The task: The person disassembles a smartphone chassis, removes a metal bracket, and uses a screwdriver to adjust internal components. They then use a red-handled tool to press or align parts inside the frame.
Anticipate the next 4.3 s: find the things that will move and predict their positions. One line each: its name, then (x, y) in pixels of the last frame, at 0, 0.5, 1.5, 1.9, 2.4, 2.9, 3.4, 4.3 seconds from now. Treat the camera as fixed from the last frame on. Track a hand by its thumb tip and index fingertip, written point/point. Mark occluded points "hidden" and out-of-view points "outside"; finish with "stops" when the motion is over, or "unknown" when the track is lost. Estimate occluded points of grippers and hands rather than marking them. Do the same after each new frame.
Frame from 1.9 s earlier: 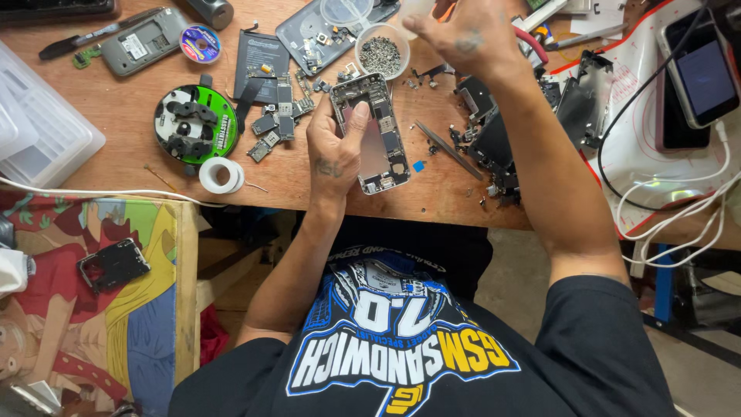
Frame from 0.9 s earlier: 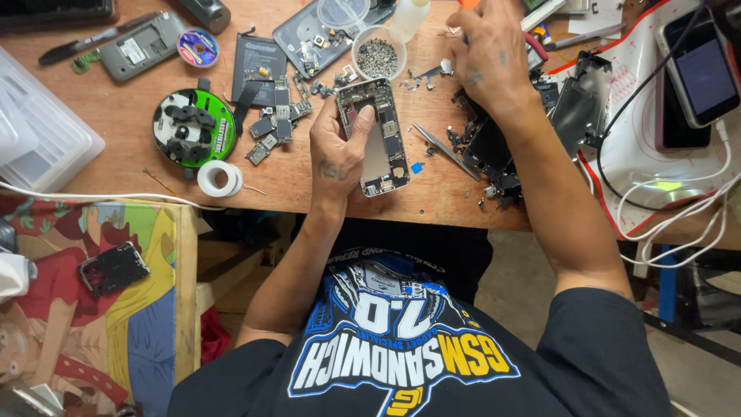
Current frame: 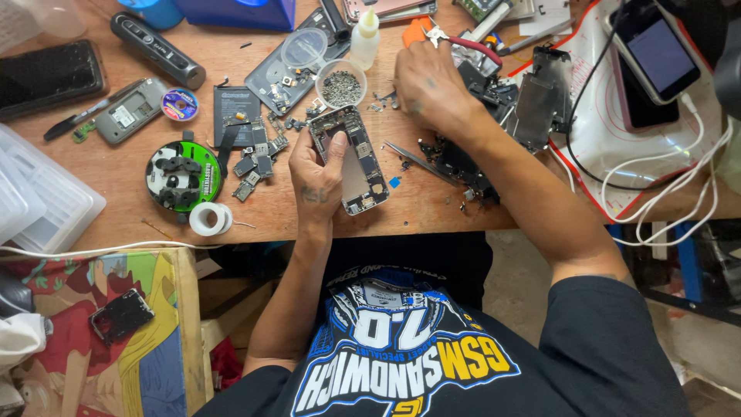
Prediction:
silver smartphone chassis: (348, 160) (350, 162) (341, 166) (330, 159) (335, 162) stops
narrow phone logic board: (364, 151) (364, 153) (356, 160) (343, 152) (348, 155) stops
left hand: (343, 132)/(343, 124) (345, 132)/(344, 126) (330, 136)/(336, 122) (320, 132)/(321, 120) (332, 134)/(329, 127) (334, 134)/(331, 128) stops
right hand: (402, 82)/(404, 74) (403, 82)/(395, 69) (383, 148)/(380, 141) (375, 159)/(375, 154) (373, 157)/(373, 152) (374, 157)/(373, 151) (372, 158)/(372, 152) (388, 153)/(385, 148)

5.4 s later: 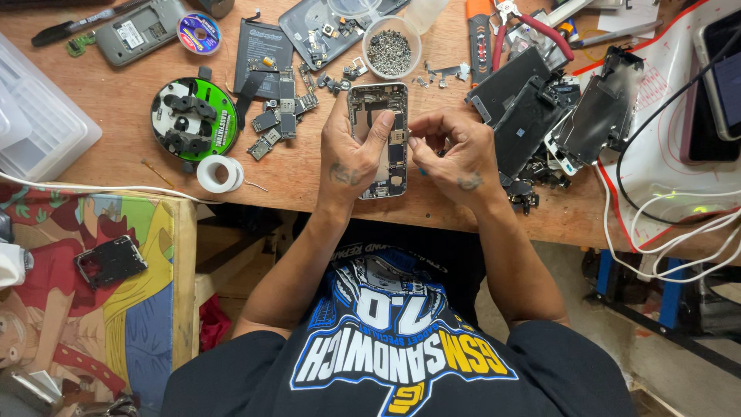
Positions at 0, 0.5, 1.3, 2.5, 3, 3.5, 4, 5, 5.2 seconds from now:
silver smartphone chassis: (379, 140) (377, 139) (374, 137) (380, 130) (378, 124) (377, 119) (374, 119) (371, 109) (367, 108)
narrow phone logic board: (397, 137) (395, 134) (390, 128) (397, 123) (395, 118) (396, 111) (394, 109) (390, 102) (386, 101)
small metal SIM tray: (411, 134) (420, 128) (445, 100) stops
left hand: (392, 113)/(383, 95) (389, 108)/(383, 100) (366, 113)/(363, 96) (384, 136)/(369, 92) (390, 138)/(372, 87) (390, 133)/(379, 96) (390, 131)/(380, 98) (390, 130)/(377, 100) (394, 126)/(377, 102)
right hand: (412, 138)/(413, 128) (432, 129)/(430, 117) (422, 137)/(421, 127) (417, 140)/(414, 118) (414, 140)/(417, 120) (414, 137)/(410, 120) (402, 149)/(406, 115) (396, 138)/(413, 121) (393, 145)/(409, 120)

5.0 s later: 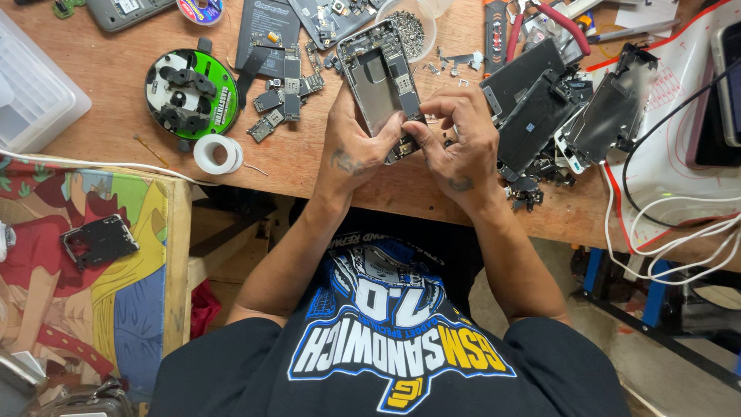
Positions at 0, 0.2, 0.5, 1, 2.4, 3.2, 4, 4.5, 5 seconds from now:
silver smartphone chassis: (382, 90) (378, 90) (380, 91) (384, 94) (388, 99) (386, 99) (376, 103) (391, 126) (409, 131)
narrow phone logic board: (403, 85) (398, 83) (401, 85) (407, 89) (414, 89) (411, 95) (436, 81) (479, 113) (441, 77)
left hand: (401, 114)/(389, 82) (406, 110)/(389, 84) (408, 110)/(390, 85) (404, 105)/(393, 83) (401, 106)/(397, 83) (398, 105)/(394, 84) (386, 110)/(375, 76) (391, 128)/(378, 71) (413, 131)/(402, 68)
right hand: (407, 123)/(427, 106) (404, 130)/(422, 105) (401, 136)/(421, 107) (409, 128)/(425, 105) (434, 119)/(426, 102) (422, 127)/(423, 109) (432, 120)/(438, 105) (450, 123)/(453, 112) (429, 126)/(453, 108)

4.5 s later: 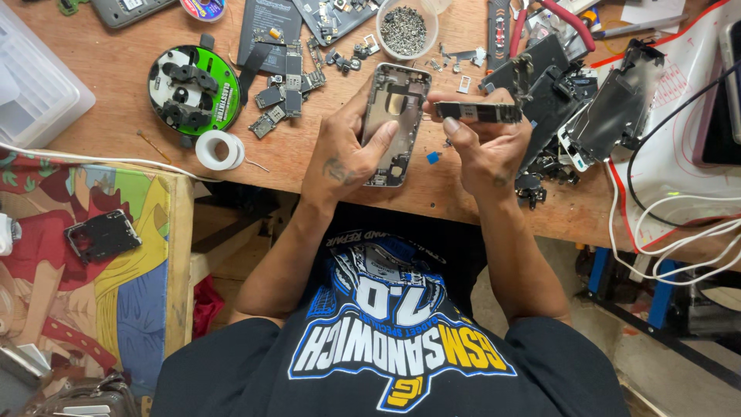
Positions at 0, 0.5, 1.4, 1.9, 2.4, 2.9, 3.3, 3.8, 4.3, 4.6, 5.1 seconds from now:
silver smartphone chassis: (393, 124) (410, 129) (422, 140) stops
narrow phone logic board: (480, 111) (443, 74) (403, 99) (400, 98) (268, 44) (259, 45) (278, 67) (277, 60) (283, 74) stops
red-capped silver precision screwdriver: hidden hidden hidden hidden (381, 110) (381, 110) (381, 110) (381, 110) (379, 106) (393, 113) (481, 111)
left hand: (392, 126)/(380, 69) (414, 129)/(403, 65) (399, 108)/(395, 115) (399, 114)/(392, 119) (268, 63)/(270, 68) (257, 54)/(253, 69) (291, 71)/(274, 87) (299, 74)/(275, 82) (383, 118)/(373, 99) (396, 124)/(388, 116) (412, 123)/(396, 102)
right hand: (452, 121)/(454, 110) (431, 124)/(454, 106) (417, 135)/(425, 117) (408, 139)/(421, 112) (406, 134)/(416, 114) (406, 133)/(414, 117) (403, 132)/(412, 117) (404, 134)/(411, 120) (452, 100)/(454, 94) (457, 100)/(454, 97) (508, 82)/(491, 95)

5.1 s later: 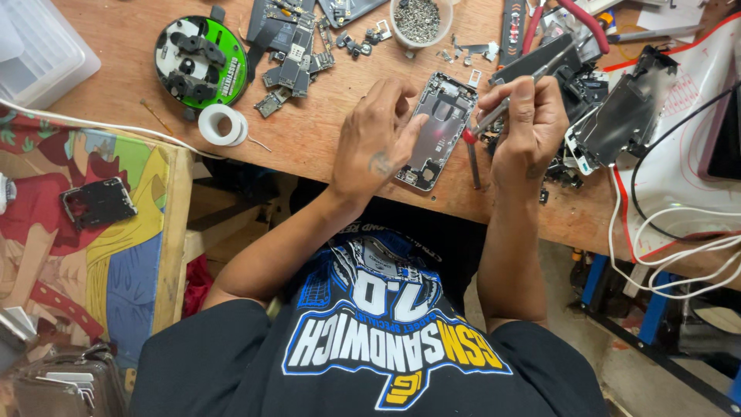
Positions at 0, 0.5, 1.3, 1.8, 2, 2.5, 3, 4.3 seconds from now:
silver smartphone chassis: (434, 131) (431, 130) (424, 97) (401, 89) (402, 91) stops
red-capped silver precision screwdriver: (498, 110) (507, 101) (508, 100) (479, 90) (500, 94) (471, 104) (449, 111) (448, 109)
left hand: (426, 117)/(411, 95) (416, 107)/(416, 83) (383, 105)/(404, 64) (408, 115)/(394, 60) (405, 115)/(389, 68) (414, 119)/(386, 66) (419, 124)/(389, 67) (425, 126)/(392, 67)
right hand: (527, 83)/(508, 96) (521, 90)/(502, 91) (489, 98)/(486, 78) (471, 101)/(467, 86) (501, 93)/(485, 73) (459, 103)/(471, 100) (440, 111)/(447, 107) (440, 107)/(446, 106)

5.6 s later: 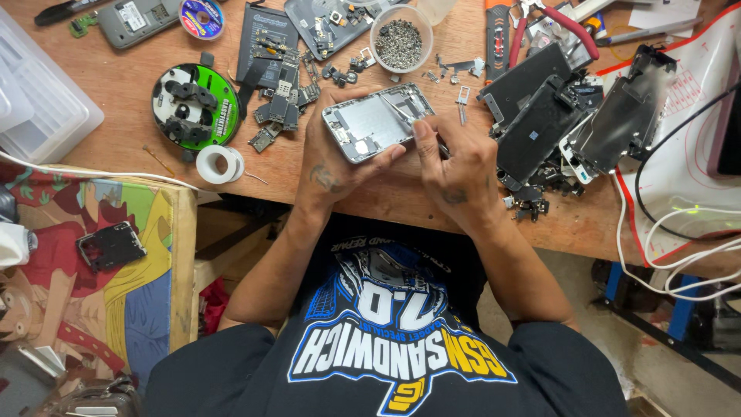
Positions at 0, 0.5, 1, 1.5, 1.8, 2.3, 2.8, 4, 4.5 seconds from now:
red-capped silver precision screwdriver: (419, 129) (426, 129) (427, 131) (428, 130) (435, 128) (448, 129) stops
left hand: (406, 151)/(367, 94) (406, 154)/(370, 97) (407, 155)/(372, 96) (407, 154)/(372, 96) (403, 149)/(371, 93) (396, 144)/(371, 91) (394, 134)/(366, 91) (399, 140)/(367, 95) (407, 145)/(371, 95)
right hand: (417, 125)/(421, 124) (423, 122)/(424, 115) (423, 134)/(431, 112) (421, 134)/(428, 117) (429, 129)/(432, 115) (441, 127)/(441, 115) (443, 122)/(442, 110) (443, 118)/(442, 110) (442, 115)/(442, 112)

